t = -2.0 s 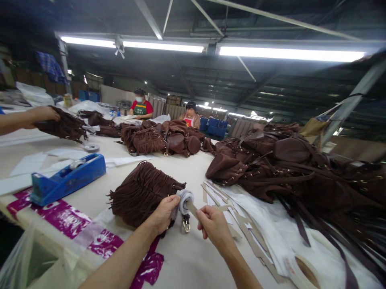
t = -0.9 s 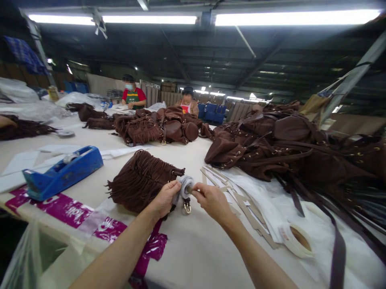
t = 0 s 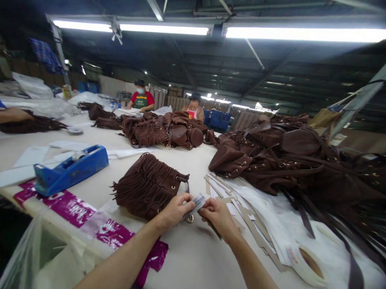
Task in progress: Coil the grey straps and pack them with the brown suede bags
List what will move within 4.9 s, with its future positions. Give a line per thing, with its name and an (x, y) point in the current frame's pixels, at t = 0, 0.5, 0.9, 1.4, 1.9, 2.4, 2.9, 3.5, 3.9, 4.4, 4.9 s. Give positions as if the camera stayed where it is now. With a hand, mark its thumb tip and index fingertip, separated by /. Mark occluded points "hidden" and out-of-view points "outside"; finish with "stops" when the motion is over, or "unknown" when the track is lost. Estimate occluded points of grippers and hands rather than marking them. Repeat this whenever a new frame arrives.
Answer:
coiled grey strap: (197, 204) (198, 200) (199, 201) (200, 203) (203, 209) (204, 217) (199, 219) (204, 217) (205, 212) stops

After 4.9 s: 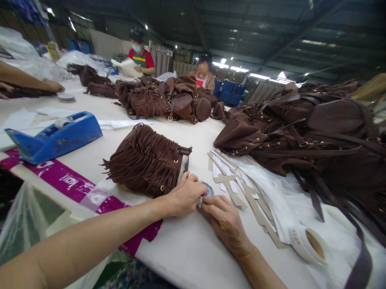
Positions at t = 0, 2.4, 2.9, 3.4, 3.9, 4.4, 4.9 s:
coiled grey strap: (206, 193) hidden (213, 174) (212, 174) (212, 174) (218, 181) (219, 180)
right hand: (206, 207)/(198, 209) outside unknown

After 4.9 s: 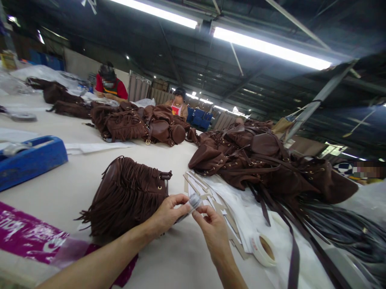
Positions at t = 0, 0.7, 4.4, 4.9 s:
coiled grey strap: (194, 202) (195, 209) (18, 208) (18, 208)
translucent plastic sleeve: hidden hidden (199, 217) (143, 254)
left hand: (194, 206)/(195, 209) (194, 218)/(196, 216) (198, 207)/(193, 216) (155, 224)/(155, 220)
right hand: (193, 209)/(196, 215) (194, 218)/(192, 213) (190, 245)/(186, 247) (143, 255)/(146, 256)

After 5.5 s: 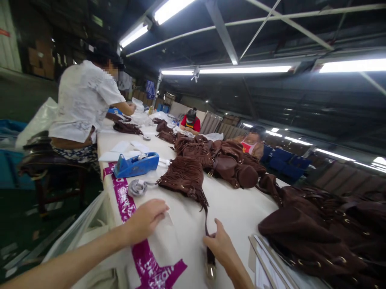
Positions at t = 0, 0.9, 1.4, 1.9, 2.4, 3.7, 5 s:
brown strap with gold buckle: (210, 253) (190, 259) (191, 264) (203, 257) (201, 257) (194, 259) (188, 267)
translucent plastic sleeve: (166, 237) outside outside outside outside outside outside
left hand: (165, 217)/(170, 218) (174, 259)/(174, 261) (180, 252)/(175, 268) (177, 278)/(167, 278) outside (193, 276)/(192, 274) outside/(190, 273)
right hand: (205, 239)/(211, 223) (175, 273)/(179, 242) (177, 258)/(178, 265) (207, 250)/(203, 221) (205, 249)/(199, 220) (194, 247)/(185, 232) (192, 253)/(181, 261)

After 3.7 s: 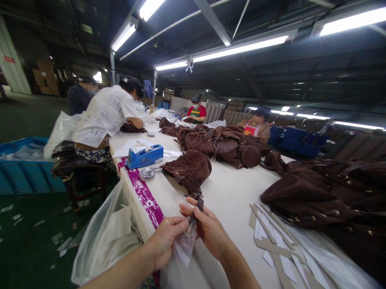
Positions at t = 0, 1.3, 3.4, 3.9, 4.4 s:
brown strap with gold buckle: (195, 214) (191, 219) (201, 218) (202, 226) (203, 236)
translucent plastic sleeve: (185, 245) (184, 251) hidden hidden (203, 262)
left hand: (193, 221)/(195, 224) (194, 232)/(193, 223) (208, 223)/(207, 225) unknown
right hand: (194, 205)/(188, 199) (192, 208)/(186, 217) unknown

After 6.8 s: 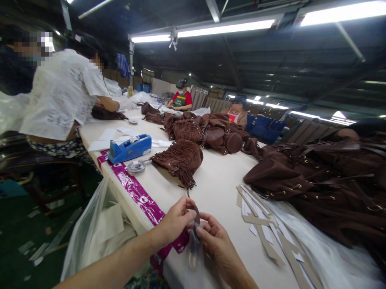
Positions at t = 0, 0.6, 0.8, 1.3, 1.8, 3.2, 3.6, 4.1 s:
brown strap with gold buckle: (195, 229) (197, 229) (193, 216) (158, 209) (152, 212) (167, 210) (176, 209) hidden
translucent plastic sleeve: (193, 250) (196, 254) (190, 236) (126, 248) (121, 233) (153, 220) (161, 222) hidden
left hand: (194, 211)/(194, 208) (197, 201)/(196, 199) (192, 198)/(190, 198) (153, 225)/(150, 227) (153, 219)/(150, 215) (168, 215)/(175, 204) (179, 214)/(183, 198) unknown
right hand: (198, 227)/(196, 217) (195, 218)/(200, 207) (194, 206)/(201, 196) (172, 209)/(166, 200) (167, 207)/(168, 212) (179, 205)/(176, 206) (185, 199)/(182, 202) unknown

